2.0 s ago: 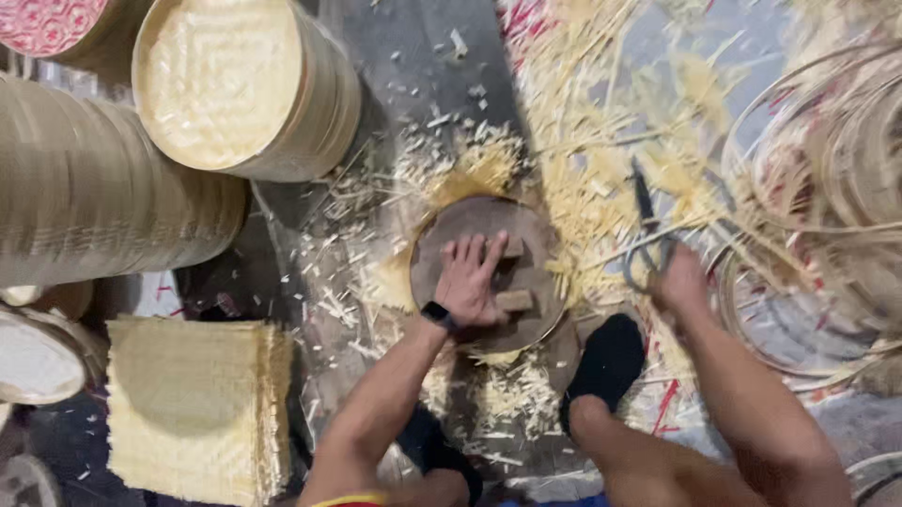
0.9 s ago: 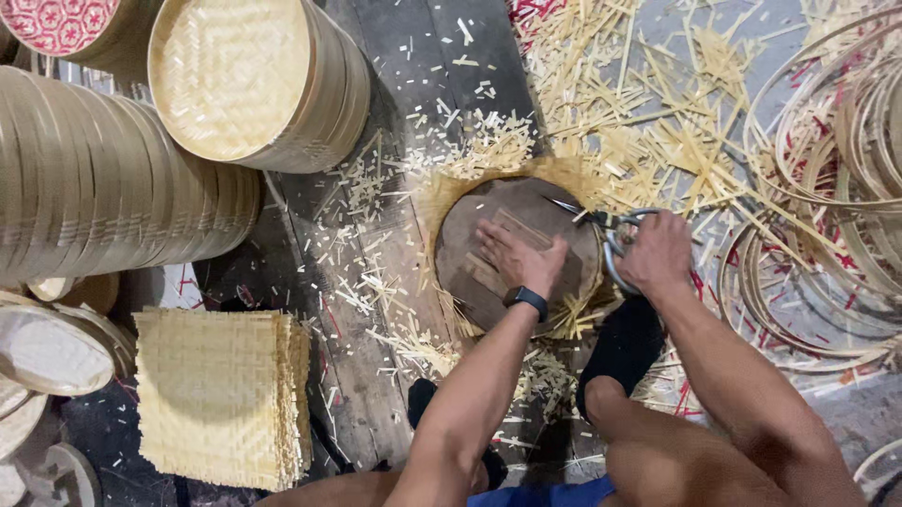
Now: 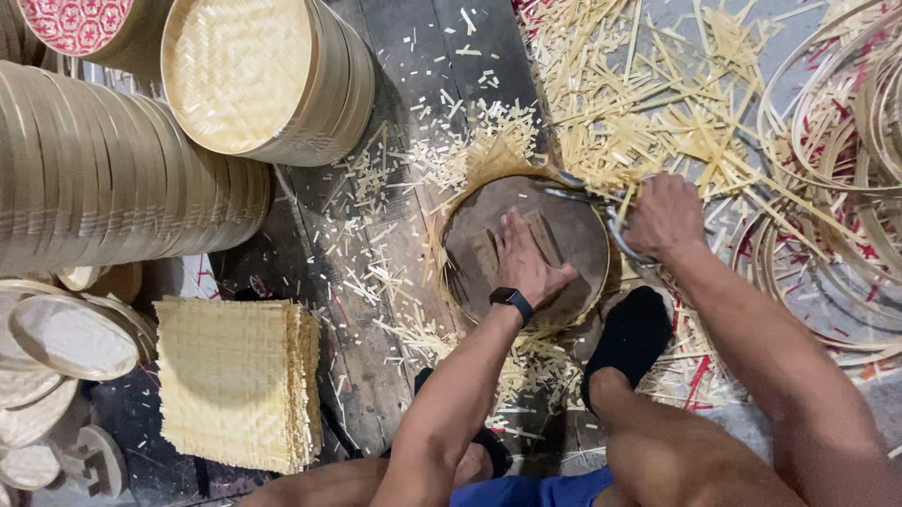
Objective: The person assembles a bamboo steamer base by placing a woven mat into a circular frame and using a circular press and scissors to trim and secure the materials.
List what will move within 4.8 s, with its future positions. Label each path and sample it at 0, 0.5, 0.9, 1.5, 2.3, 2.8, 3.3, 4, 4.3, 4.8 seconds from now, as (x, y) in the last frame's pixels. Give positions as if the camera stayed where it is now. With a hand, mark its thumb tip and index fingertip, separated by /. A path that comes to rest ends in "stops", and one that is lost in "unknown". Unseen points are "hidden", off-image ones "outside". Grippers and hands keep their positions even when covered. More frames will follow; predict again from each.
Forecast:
large metal scissors: (603, 201) (590, 198) (587, 203) (618, 218) (564, 196) (568, 200) (571, 205) (592, 209) (589, 213) (601, 210)
round wooden press with two handles: (526, 253) (522, 262) (523, 264) (516, 269) (513, 269) (512, 267) (509, 270) (511, 275) (505, 274) (502, 277)
round woven bamboo tray: (526, 253) (522, 262) (523, 264) (516, 269) (513, 269) (512, 267) (509, 270) (511, 275) (505, 274) (502, 277)
frayed woven bamboo offcut: hidden hidden hidden (624, 180) (642, 182) (679, 204) (679, 219) (666, 238) (649, 216) (665, 253)
left hand: (571, 269)/(509, 208) (560, 287)/(519, 214) (553, 300)/(533, 223) (528, 311)/(553, 253) (514, 312)/(557, 280) (537, 236)/(462, 251) (546, 256)/(470, 237) (552, 305)/(505, 236) (535, 311)/(513, 241) (514, 312)/(529, 255)
right hand: (618, 215)/(655, 211) (617, 204)/(645, 204) (611, 203)/(639, 207) (626, 219)/(656, 210) (603, 196)/(612, 191) (604, 206)/(619, 192) (614, 195)/(621, 197) (613, 221)/(636, 195) (610, 219)/(634, 203) (617, 218)/(628, 219)

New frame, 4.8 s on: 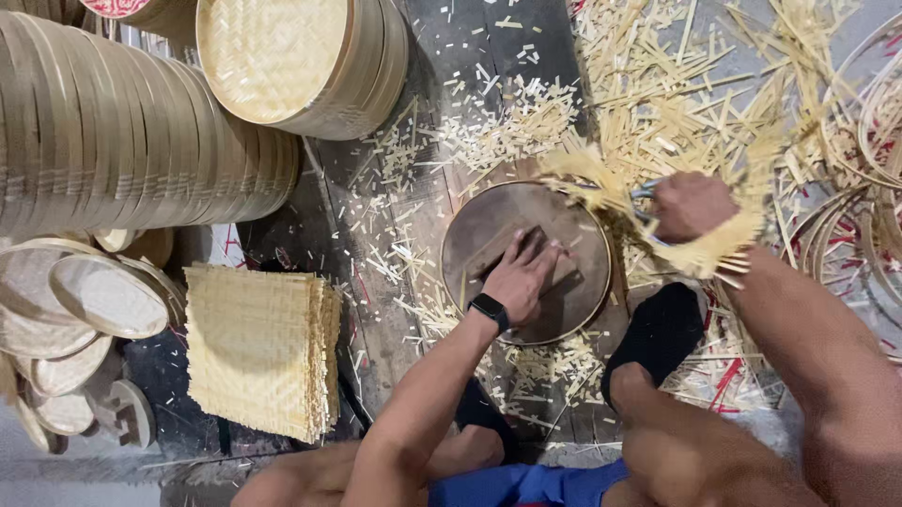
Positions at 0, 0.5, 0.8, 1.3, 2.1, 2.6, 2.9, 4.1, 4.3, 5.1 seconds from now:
large metal scissors: (637, 199) (627, 191) (725, 220) (773, 68) (715, 191) stops
round wooden press with two handles: (526, 262) (526, 263) (529, 264) (525, 261) (534, 270) (532, 271) (530, 265) (540, 223) (540, 224) (546, 212)
round woven bamboo tray: (526, 262) (526, 263) (529, 264) (525, 262) (534, 271) (532, 272) (530, 265) (541, 222) (540, 223) (531, 193)
frayed woven bamboo offcut: (705, 248) (672, 212) (731, 190) (703, 72) (670, 10) stops
left hand: (536, 299)/(556, 241) (524, 307)/(563, 260) (536, 304)/(572, 262) (534, 306)/(565, 261) (551, 189)/(535, 187) (573, 193)/(561, 185) (463, 218)/(457, 223) (493, 289)/(485, 283) (512, 300)/(511, 304) (492, 272)/(482, 232)
right hand: (654, 208)/(665, 210) (646, 206)/(667, 199) (720, 233)/(737, 231) (769, 62)/(813, 68) (606, 251)/(611, 248) (612, 254)/(621, 257) (608, 270)/(618, 267) (617, 246)/(622, 251) (618, 247)/(625, 250) (536, 228)/(543, 227)

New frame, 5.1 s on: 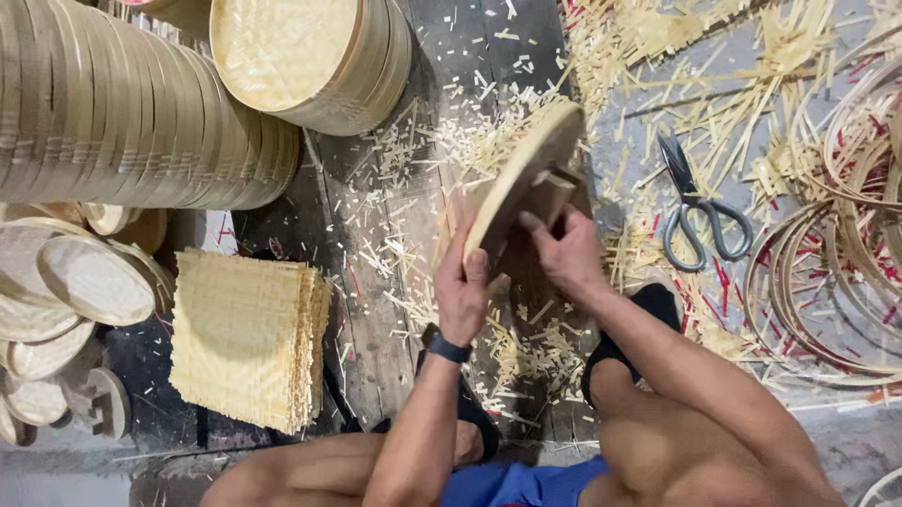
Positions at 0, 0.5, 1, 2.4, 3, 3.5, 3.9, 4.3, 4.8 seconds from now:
round wooden press with two handles: (533, 200) (624, 237) (587, 239) (506, 208) stops
round woven bamboo tray: (519, 183) (609, 176) (466, 135) (535, 153) (261, 14) (264, 20) (282, 70) stops
left hand: (479, 254)/(470, 218) (565, 245)/(553, 195) (369, 137)/(367, 126) (461, 235)/(479, 221) (307, 93)/(316, 63) (315, 99)/(314, 66) (323, 296)/(280, 266) (315, 349)/(287, 341) (275, 358)/(269, 356)
right hand: (522, 217)/(529, 219) (652, 231)/(623, 225) (626, 245)/(599, 242) (638, 281)/(641, 286) (637, 276)/(643, 285) (628, 272)/(633, 284) (567, 279)/(557, 295) (574, 298)/(567, 305) (582, 292)/(575, 298)

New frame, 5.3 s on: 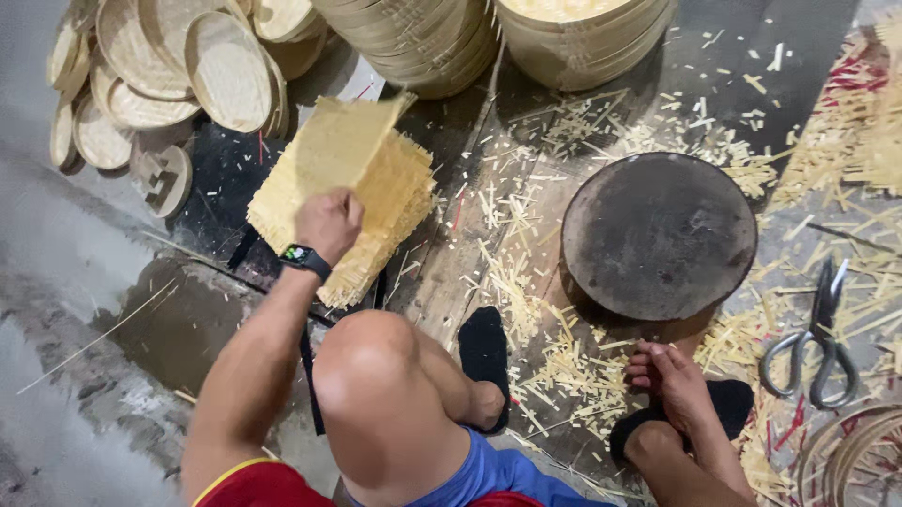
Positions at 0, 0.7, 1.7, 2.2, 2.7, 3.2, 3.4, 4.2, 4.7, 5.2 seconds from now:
square woven bamboo mat: (338, 162) (674, 259) (665, 261) (739, 299) (672, 260) (661, 255) (653, 261) (651, 257) (651, 257) (661, 256)
left hand: (360, 200)/(352, 209) (607, 339)/(602, 335) (568, 233)/(552, 235) (673, 361)/(681, 354) (583, 237)/(562, 233) (625, 306)/(664, 269) (624, 328)/(654, 277) (621, 335)/(652, 271) (622, 340)/(652, 273) (753, 180)/(768, 156)
right hand: (656, 347)/(639, 347) (740, 317)/(735, 316) (675, 307)/(710, 281) (649, 308)/(671, 271) (642, 306)/(663, 268) (682, 309)/(696, 279) outside outside outside outside

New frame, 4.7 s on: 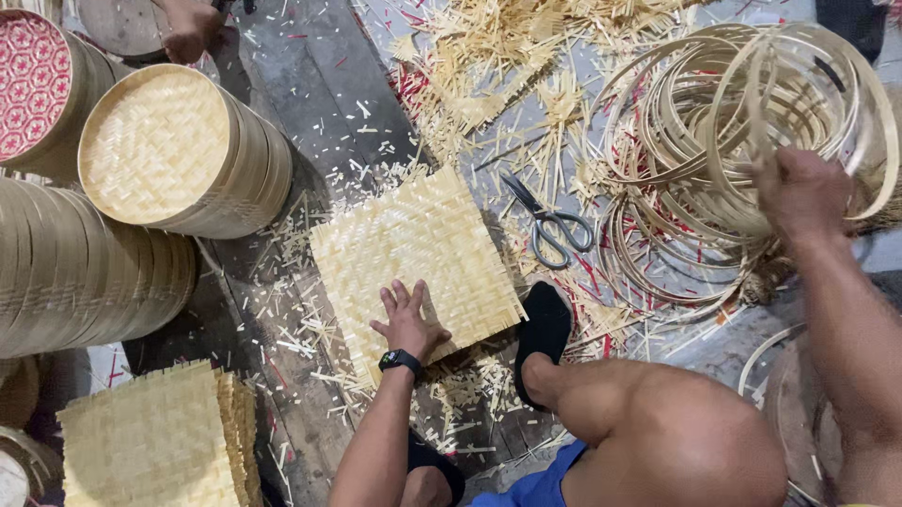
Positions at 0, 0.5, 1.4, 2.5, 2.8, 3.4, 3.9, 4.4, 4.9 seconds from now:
thin bamboo hoop: (803, 130) (557, 140) (381, 204) (399, 244) (401, 231) (414, 261) (415, 267) (417, 267) (423, 271)
left hand: (451, 338)/(421, 281) (351, 210)/(361, 184) (254, 250)/(273, 263) (278, 259)/(295, 280) (287, 274)/(306, 287) (346, 297)/(341, 298) (346, 303)/(340, 302) (349, 303)/(343, 303) (354, 305)/(349, 305)
right hand: (754, 176)/(771, 183) (662, 75)/(675, 101) (484, 126)/(478, 169) (483, 158)/(476, 202) (489, 164)/(496, 203) (472, 231)/(461, 211) (475, 239)/(480, 227) (479, 237)/(484, 229) (485, 241)/(489, 235)

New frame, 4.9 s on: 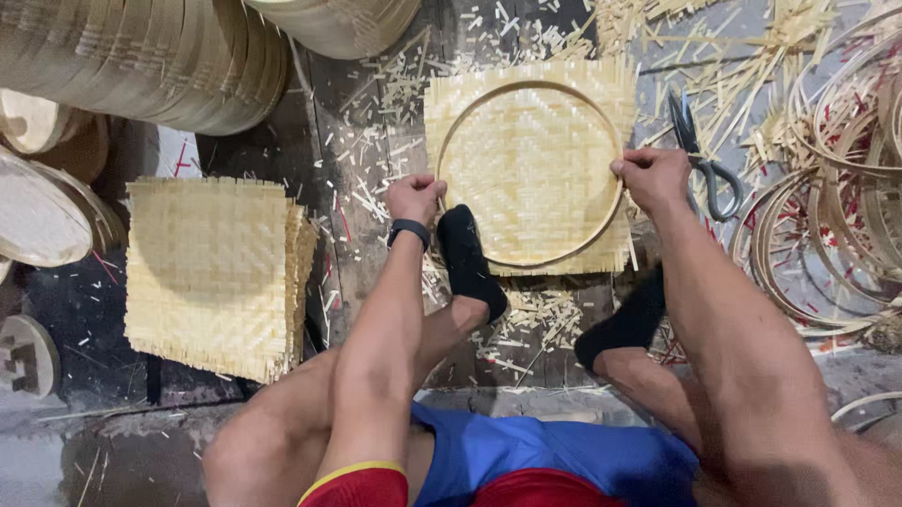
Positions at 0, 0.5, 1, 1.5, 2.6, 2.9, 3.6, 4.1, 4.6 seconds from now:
square woven bamboo mat: (530, 166) (530, 166) (542, 163) (535, 167) (529, 181) stops
left hand: (441, 186)/(434, 183) (443, 189)/(435, 188) (525, 84)/(522, 80) (520, 91)/(515, 88) (518, 88)/(513, 103) (519, 80)/(505, 109) (492, 77)/(482, 83) (442, 131)/(445, 168) (441, 129)/(444, 168)
right hand: (618, 166)/(624, 159) (613, 172)/(623, 162) (496, 270)/(496, 214) (504, 252)/(495, 214) (543, 87)/(543, 92) (580, 83)/(583, 106) (494, 61)/(492, 70) (453, 97)/(495, 119) (481, 79)/(493, 66)

